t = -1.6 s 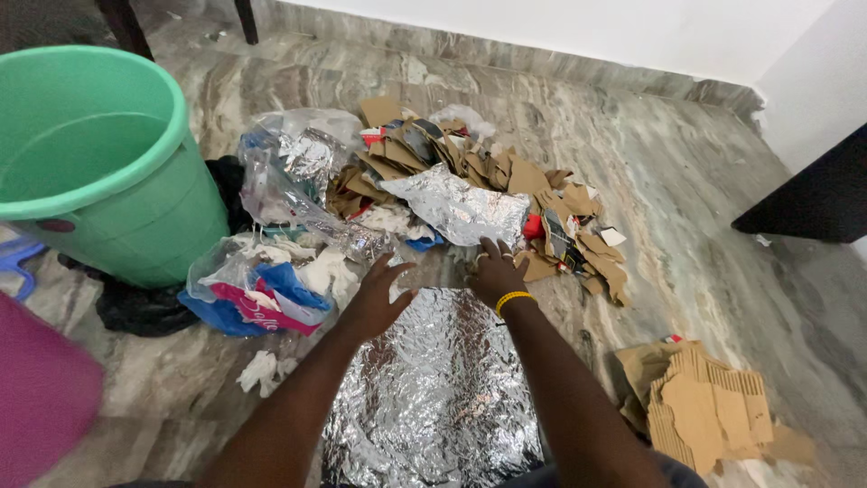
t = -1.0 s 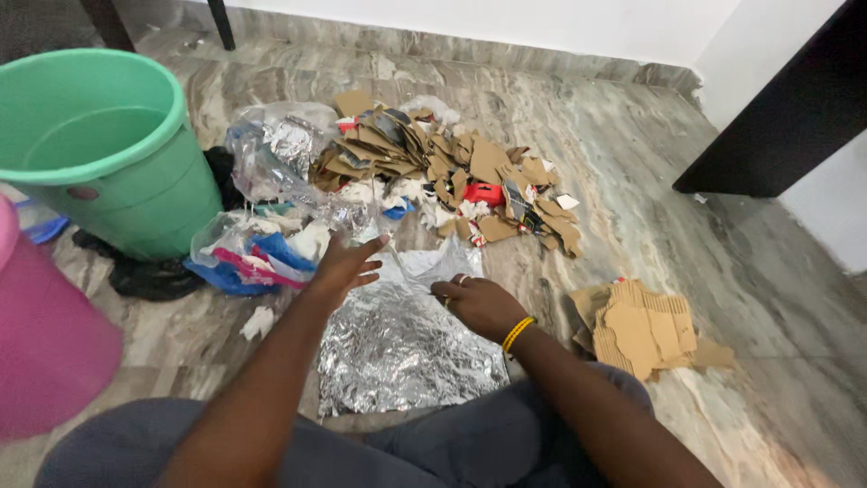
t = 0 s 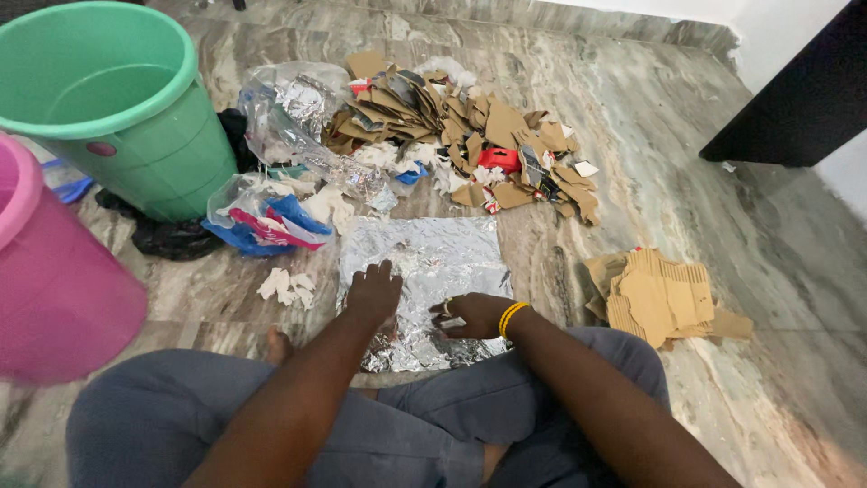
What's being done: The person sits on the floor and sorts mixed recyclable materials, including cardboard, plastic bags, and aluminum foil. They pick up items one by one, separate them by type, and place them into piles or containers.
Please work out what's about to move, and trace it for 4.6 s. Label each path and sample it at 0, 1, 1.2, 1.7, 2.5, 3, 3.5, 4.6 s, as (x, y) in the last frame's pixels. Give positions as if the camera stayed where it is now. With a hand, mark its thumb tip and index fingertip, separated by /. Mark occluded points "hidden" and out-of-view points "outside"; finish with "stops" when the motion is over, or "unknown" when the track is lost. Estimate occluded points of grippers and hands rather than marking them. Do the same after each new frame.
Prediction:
crinkled aluminum foil piece: (329, 165) (329, 165) (329, 165) (329, 165) (325, 155) (314, 129) (267, 104) (267, 104)
pink, blue and clear plastic bags: (267, 220) (267, 220) (267, 220) (267, 220) (267, 220) (246, 175) stops
torn white tissue scrap: (286, 287) (286, 287) (286, 287) (286, 287) (286, 287) (286, 287) (281, 284) (317, 198)
left hand: (389, 323)/(395, 281) (398, 322)/(400, 272) (403, 319)/(417, 274) (405, 323)/(413, 276) (360, 252)/(355, 212) (309, 206)/(303, 196) (270, 243)/(282, 249) (308, 219)/(293, 186)
right hand: (446, 336)/(430, 311) (450, 336)/(432, 316) (452, 333)/(432, 306) (459, 325)/(447, 301) (377, 208)/(381, 205) (389, 171)/(386, 173) (305, 270)/(287, 257) (318, 203)/(318, 195)

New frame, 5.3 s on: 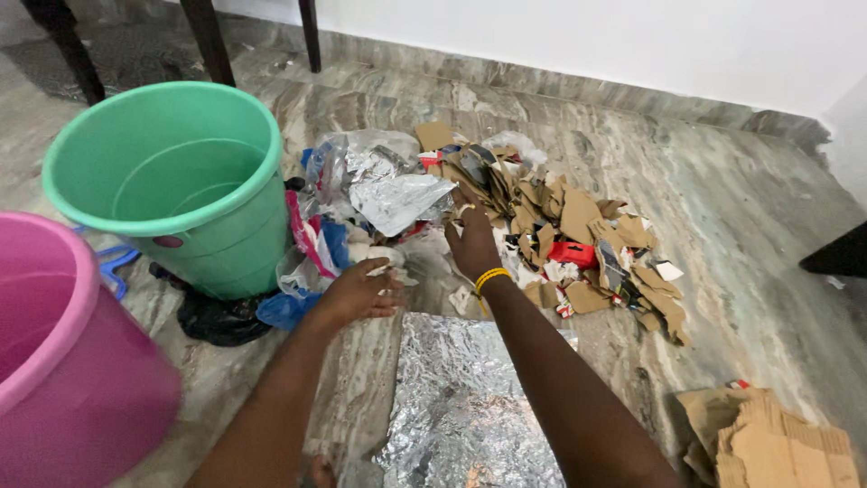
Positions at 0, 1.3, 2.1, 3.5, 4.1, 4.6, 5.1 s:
crinkled aluminum foil piece: (400, 202) (590, 310) (536, 447) (517, 399) (505, 422) (482, 416) (488, 433)
left hand: (390, 278)/(393, 262) (503, 360)/(473, 365) (532, 390)/(525, 373) (516, 392)/(508, 404) (514, 431)/(504, 387) (475, 418)/(478, 404) (488, 455)/(503, 422)
right hand: (448, 226)/(454, 190) (555, 368)/(582, 373) (554, 402)/(561, 395) (546, 442)/(550, 402) (564, 416)/(586, 374) (536, 434)/(536, 416) (529, 452)/(527, 421)

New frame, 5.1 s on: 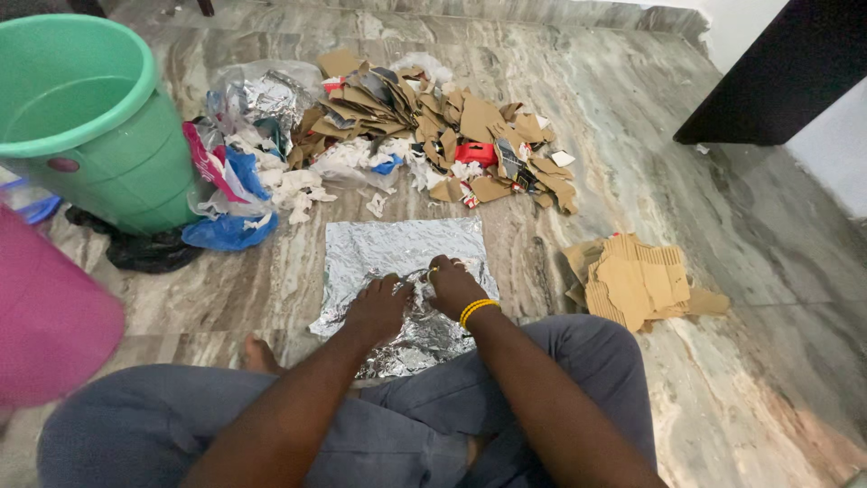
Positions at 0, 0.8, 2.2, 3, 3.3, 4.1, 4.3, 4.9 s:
torn brown cardboard piece: (447, 190) (447, 190) (449, 180) (552, 163) (629, 226) (630, 241) (627, 243) (633, 260)
left hand: (398, 308)/(409, 284) (396, 310)/(400, 296) (436, 196)/(425, 183) (522, 169)/(529, 175) (611, 228)/(610, 228) (628, 240)/(615, 233) (627, 242)/(609, 231) (478, 186)/(473, 184)
right hand: (433, 303)/(430, 282) (426, 306)/(427, 292) (452, 201)/(456, 184) (578, 173)/(575, 168) (666, 233)/(658, 227) (655, 262)/(667, 263) (664, 253)/(677, 248) (528, 204)/(526, 187)

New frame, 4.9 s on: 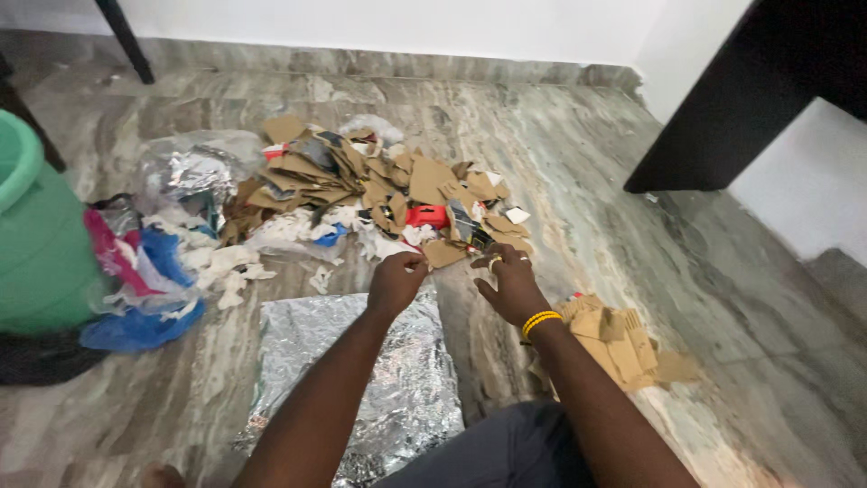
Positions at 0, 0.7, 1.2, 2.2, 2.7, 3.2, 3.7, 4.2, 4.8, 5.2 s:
white paper napkin: (383, 245) (386, 250) (404, 229) (207, 269) (121, 413) (131, 427) (123, 430) (129, 409) stops
left hand: (426, 265)/(422, 261) (361, 274)/(361, 268) (374, 230)/(363, 230) (168, 277)/(179, 246) (89, 442)/(106, 401) (102, 455)/(107, 406) (95, 436)/(85, 391) (172, 335)/(176, 291) (324, 277)/(323, 246) (306, 255)/(298, 240)
right hand: (478, 285)/(475, 267) (388, 280)/(386, 266) (409, 228)/(415, 222) (209, 285)/(212, 249) (124, 420)/(120, 387) (133, 447)/(133, 398) (125, 446)/(115, 400) (218, 368)/(201, 326) (349, 284)/(347, 256) (322, 271)/(317, 245)

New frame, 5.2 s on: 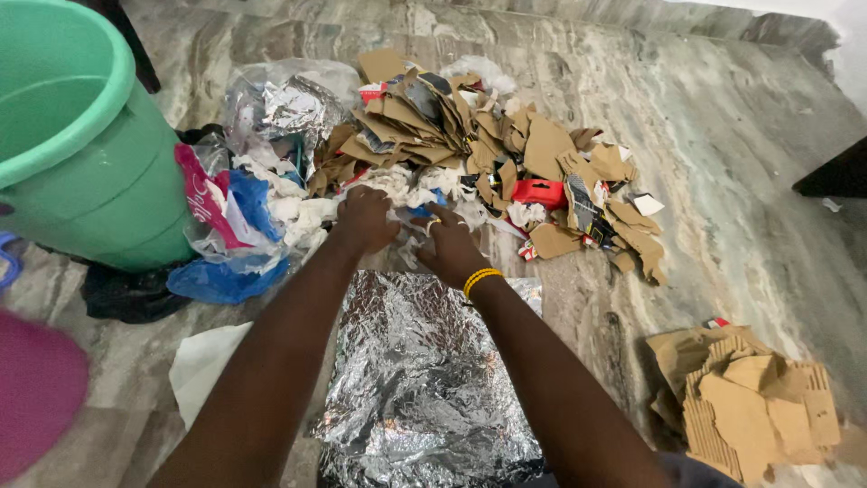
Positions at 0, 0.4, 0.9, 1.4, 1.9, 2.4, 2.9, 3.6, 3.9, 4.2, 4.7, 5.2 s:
white paper napkin: (381, 188) (397, 197) (426, 188) (466, 216) (504, 226) (455, 212) (245, 309) (221, 404) (217, 406) (210, 411) (214, 387) (214, 387)
left hand: (397, 228)/(388, 207) (381, 183)/(381, 160) (420, 173)/(412, 163) (453, 185)/(461, 174) (499, 249)/(501, 203) (437, 255)/(440, 177) (179, 367)/(199, 312) (164, 474)/(163, 408) (164, 481)/(172, 418) (162, 422)/(178, 396) (288, 343)/(297, 314) (428, 321)/(434, 288)
right hand: (417, 252)/(414, 220) (422, 244)/(426, 212) (436, 203)/(508, 154) (477, 238)/(477, 211) (564, 236)/(554, 211) (518, 257)/(517, 198) (267, 366)/(263, 312) (242, 438)/(240, 392) (232, 451)/(234, 398) (209, 477)/(201, 406) (310, 398)/(314, 340) (443, 337)/(453, 305)

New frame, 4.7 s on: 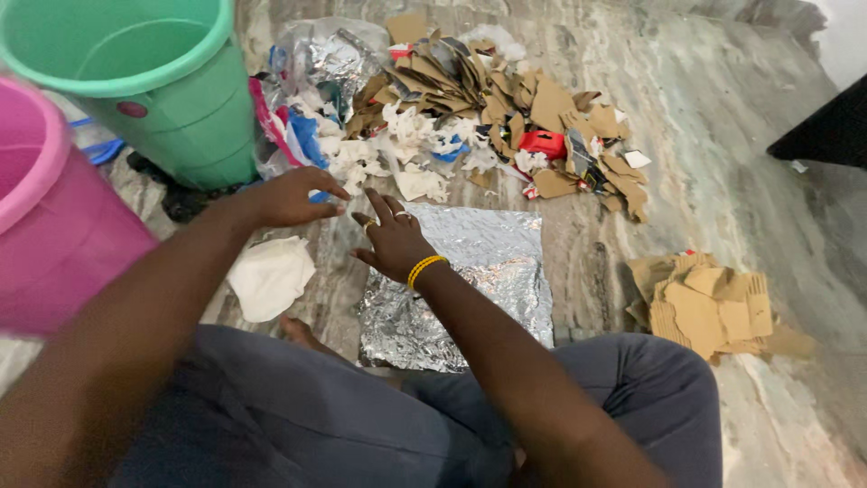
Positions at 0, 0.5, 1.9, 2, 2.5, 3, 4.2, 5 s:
translucent white plastic scrap: (482, 159) (482, 159) (485, 142) (491, 135) (546, 102) (542, 122) (454, 285) (446, 271)
left hand: (337, 215)/(342, 199) (441, 221)/(446, 198) (473, 161)/(466, 140) (477, 162)/(463, 132) (517, 124)/(507, 121) (530, 113)/(538, 110) (439, 300)/(452, 266) (452, 325)/(438, 286)
right hand: (354, 256)/(357, 217) (454, 229)/(462, 207) (504, 142)/(506, 140) (517, 132)/(517, 127) (607, 87)/(605, 74) (550, 138)/(554, 114) (473, 291)/(466, 270) (459, 316)/(461, 261)

